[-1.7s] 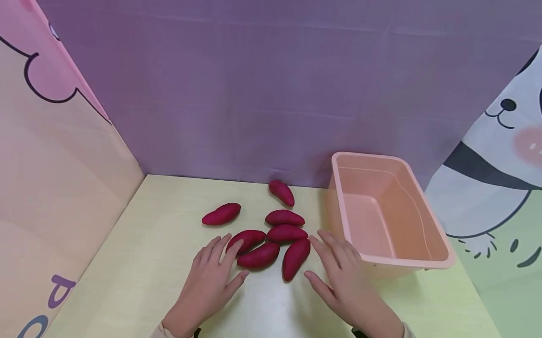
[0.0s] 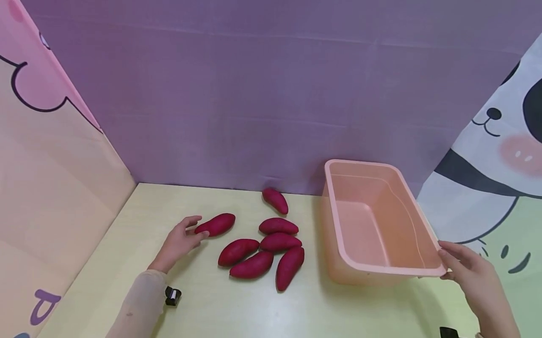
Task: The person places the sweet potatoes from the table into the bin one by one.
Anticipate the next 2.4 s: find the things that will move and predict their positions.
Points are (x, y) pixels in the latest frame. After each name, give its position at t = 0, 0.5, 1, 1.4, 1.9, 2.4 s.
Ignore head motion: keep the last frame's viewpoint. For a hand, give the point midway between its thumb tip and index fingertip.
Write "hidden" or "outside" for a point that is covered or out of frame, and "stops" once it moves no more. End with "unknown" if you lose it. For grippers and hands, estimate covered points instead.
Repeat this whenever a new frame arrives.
purple-red sweet potato: (216, 225) (217, 225) (218, 224) (222, 217) (246, 195) (305, 172)
left hand: (200, 223) (201, 223) (201, 223) (205, 218) (226, 196) (284, 172)

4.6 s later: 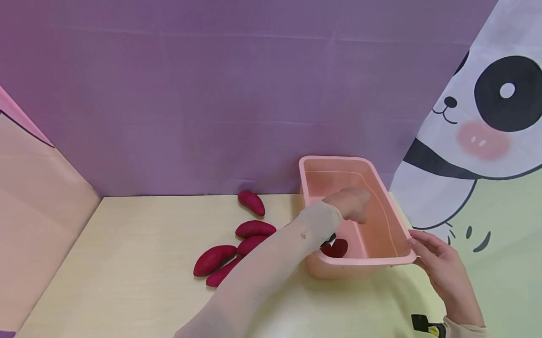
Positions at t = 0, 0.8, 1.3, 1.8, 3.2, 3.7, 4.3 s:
purple-red sweet potato: (214, 259) (214, 259) (214, 259) (214, 259) (215, 259) (215, 257) (236, 220)
left hand: (350, 217) (295, 210) (216, 235) (197, 255) (201, 259) (200, 257) (222, 220)

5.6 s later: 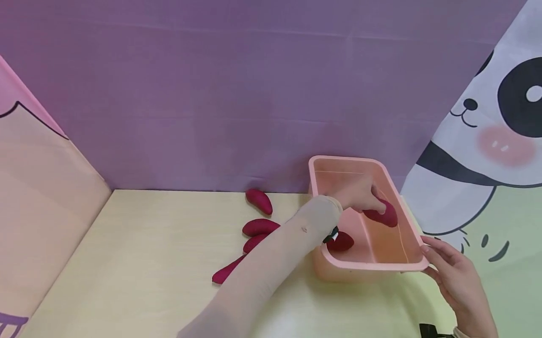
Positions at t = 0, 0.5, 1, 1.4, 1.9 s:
purple-red sweet potato: (380, 211) (378, 235) (361, 242) (365, 238) (364, 236)
left hand: (368, 210) (365, 227) (354, 226) (363, 216) (372, 195)

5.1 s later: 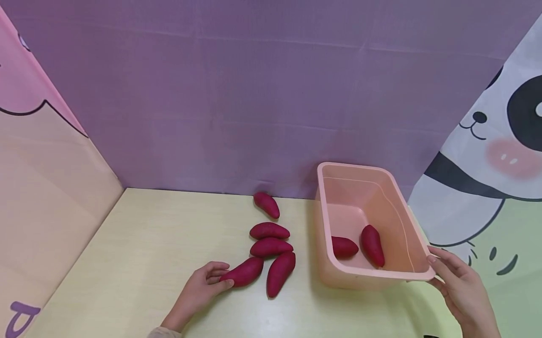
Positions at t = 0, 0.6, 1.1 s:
purple-red sweet potato: (243, 272) (248, 257) (285, 214)
left hand: (226, 271) (231, 254) (263, 212)

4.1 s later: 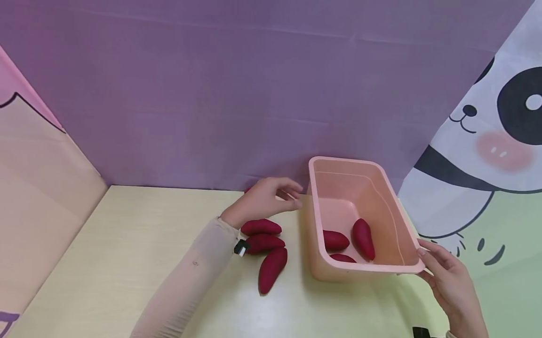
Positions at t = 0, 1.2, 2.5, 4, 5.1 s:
purple-red sweet potato: (262, 227) (262, 227) (263, 226) (277, 223) (277, 198)
left hand: (294, 199) (240, 222) (244, 222) (263, 222) (261, 199)

